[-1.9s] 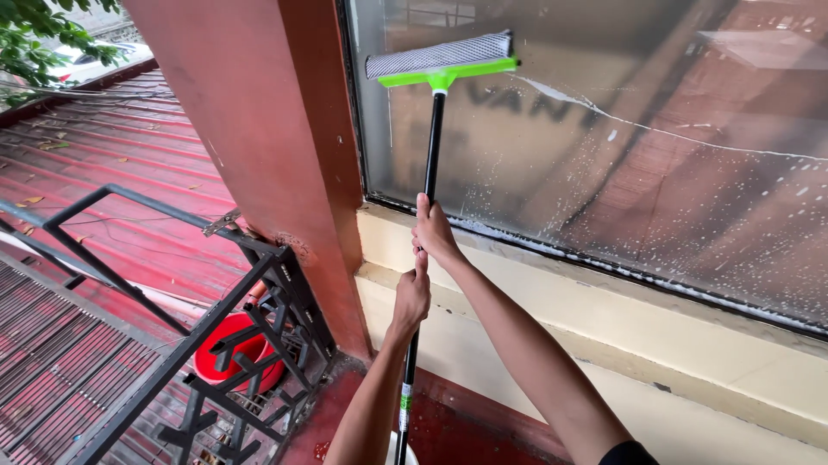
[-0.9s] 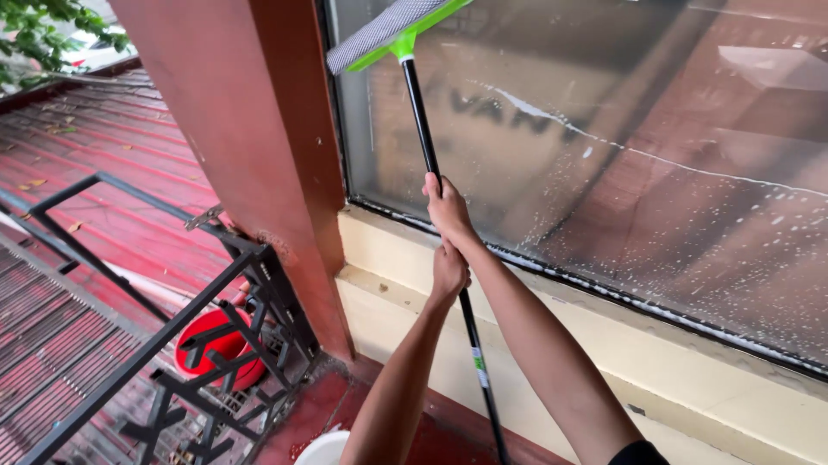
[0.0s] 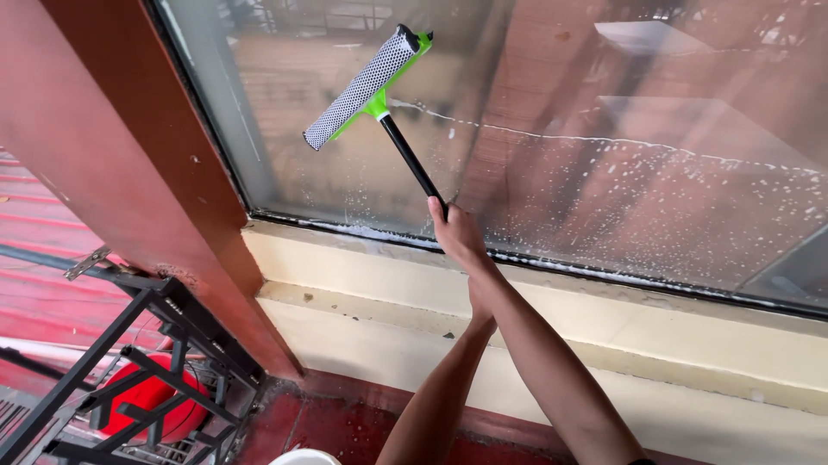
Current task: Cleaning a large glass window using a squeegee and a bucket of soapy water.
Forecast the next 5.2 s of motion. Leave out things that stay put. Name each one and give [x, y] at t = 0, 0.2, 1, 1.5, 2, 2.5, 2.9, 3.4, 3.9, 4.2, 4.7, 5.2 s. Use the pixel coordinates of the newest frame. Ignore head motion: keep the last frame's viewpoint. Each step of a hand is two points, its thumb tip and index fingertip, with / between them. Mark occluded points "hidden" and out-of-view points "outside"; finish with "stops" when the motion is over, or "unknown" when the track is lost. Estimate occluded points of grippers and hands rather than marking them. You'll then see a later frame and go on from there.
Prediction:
green squeegee with long black handle: [417, 168] [435, 173] [573, 219] [710, 230] [766, 218] [663, 219] [562, 209] [456, 211] [376, 200] [315, 200] [288, 201] [328, 211]
left hand: [506, 274]/[499, 276] [521, 286]/[511, 288] [588, 320]/[601, 334] [648, 324]/[633, 340] [664, 308]/[643, 320] [576, 286]/[560, 294] [488, 283]/[480, 285] [402, 293]/[399, 296] [342, 295]/[349, 307] [312, 294]/[328, 316] [288, 285]/[303, 312] [329, 293]/[346, 322]
right hand: [430, 198]/[440, 220] [451, 206]/[457, 232] [576, 243]/[571, 277] [711, 251]/[674, 283] [769, 236]/[713, 263] [668, 227]/[619, 249] [562, 219]/[526, 244] [453, 222]/[429, 252] [367, 218]/[359, 252] [308, 216]/[315, 252] [284, 213]/[290, 235] [321, 224]/[330, 244]

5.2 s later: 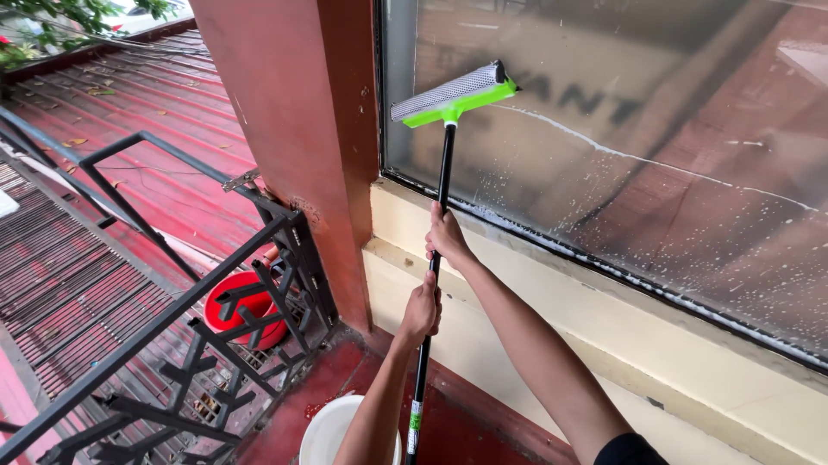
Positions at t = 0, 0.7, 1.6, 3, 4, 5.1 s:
green squeegee with long black handle: [444, 190] [498, 219] [588, 253] [743, 308] outside [769, 309]
left hand: [426, 269]/[434, 300] [478, 303]/[485, 336] [560, 343]/[562, 379] [679, 407]/[654, 417] outside [655, 344]/[648, 332]
right hand: [433, 201]/[435, 222] [499, 229]/[478, 250] [583, 261]/[566, 288] [727, 318]/[688, 332] outside [744, 303]/[717, 303]

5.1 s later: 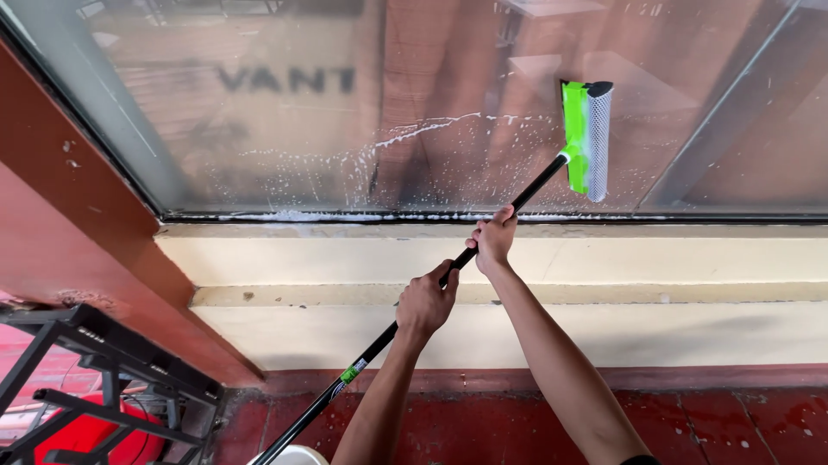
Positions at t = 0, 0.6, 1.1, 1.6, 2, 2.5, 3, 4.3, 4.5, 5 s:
green squeegee with long black handle: [520, 203] [427, 226] [365, 261] [359, 247] [391, 199] [426, 182] [412, 232] [337, 211] [341, 220] [345, 259]
left hand: [455, 273]/[451, 264] [370, 311]/[366, 302] [325, 357]/[323, 350] [347, 361]/[349, 349] [386, 316]/[386, 307] [429, 292]/[427, 284] [417, 331]/[410, 324] [341, 309]/[340, 301] [347, 318]/[344, 310] [343, 351]/[336, 346]
right hand: [509, 204]/[495, 213] [415, 234]/[406, 247] [352, 274]/[351, 286] [346, 272]/[352, 284] [384, 219]/[382, 228] [418, 201]/[422, 213] [405, 252]/[409, 259] [326, 250]/[344, 225] [332, 260]/[349, 236] [334, 301]/[351, 281]

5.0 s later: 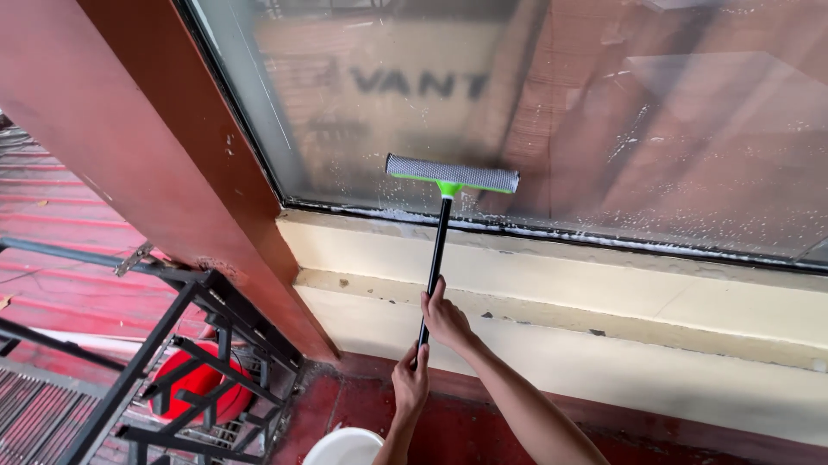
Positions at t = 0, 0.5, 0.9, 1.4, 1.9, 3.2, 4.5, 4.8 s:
green squeegee with long black handle: [437, 256] [414, 274] [393, 212] [386, 207] [394, 263] [406, 146] [413, 189] [404, 222]
left hand: [425, 345]/[417, 339] [389, 362]/[394, 354] [378, 311]/[391, 306] [376, 296]/[381, 287] [381, 344]/[381, 336] [400, 235]/[416, 245] [398, 320]/[406, 345] [383, 349]/[388, 375]
right hand: [422, 296]/[440, 279] [394, 315]/[408, 292] [373, 273]/[398, 237] [367, 261]/[391, 227] [377, 317]/[400, 285] [401, 170]/[393, 173] [401, 276]/[396, 288] [386, 307]/[380, 317]

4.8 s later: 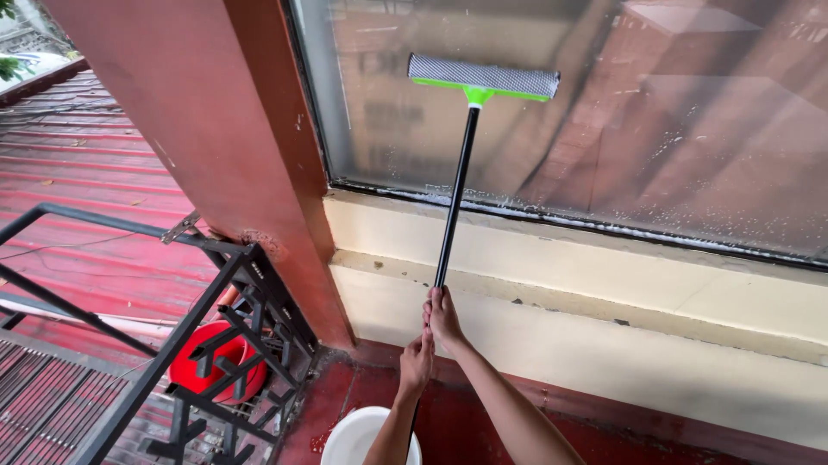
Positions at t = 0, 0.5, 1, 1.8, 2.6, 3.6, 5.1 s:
green squeegee with long black handle: [455, 207] [425, 230] [437, 173] [481, 146] [493, 147] [531, 226] [651, 163]
left hand: [428, 328]/[431, 353] [396, 363]/[409, 382] [451, 309]/[463, 308] [517, 288]/[523, 308] [523, 267]/[530, 287] [557, 336]/[560, 358] [674, 306]/[674, 331]
right hand: [434, 286]/[427, 297] [401, 315]/[402, 322] [447, 221]/[427, 209] [485, 158]/[457, 165] [486, 162]/[475, 177] [523, 242]/[522, 256] [625, 180]/[617, 198]

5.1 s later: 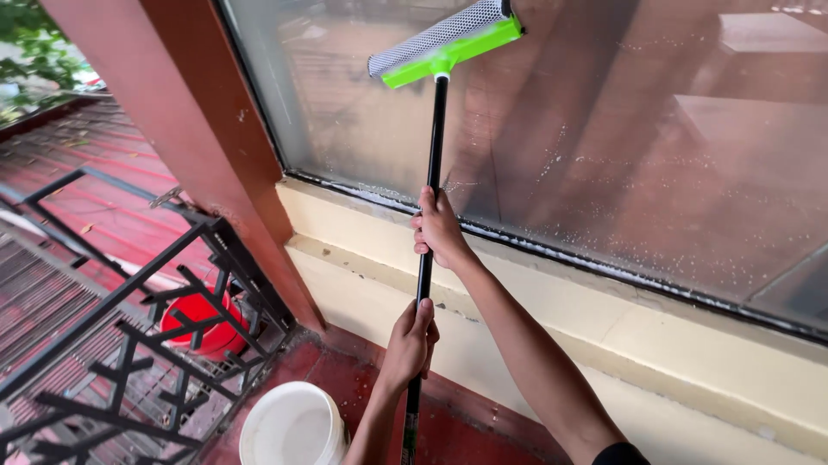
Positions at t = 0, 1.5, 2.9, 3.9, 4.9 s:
green squeegee with long black handle: [435, 174] [481, 236] [521, 249] [555, 160] [593, 220]
left hand: [425, 298]/[432, 323] [488, 358]/[499, 383] [509, 378]/[516, 405] [528, 303]/[547, 327] [574, 363]/[594, 390]
right hand: [423, 187]/[422, 203] [475, 249]/[470, 266] [515, 264]/[507, 283] [558, 168]/[521, 176] [585, 229]/[567, 248]

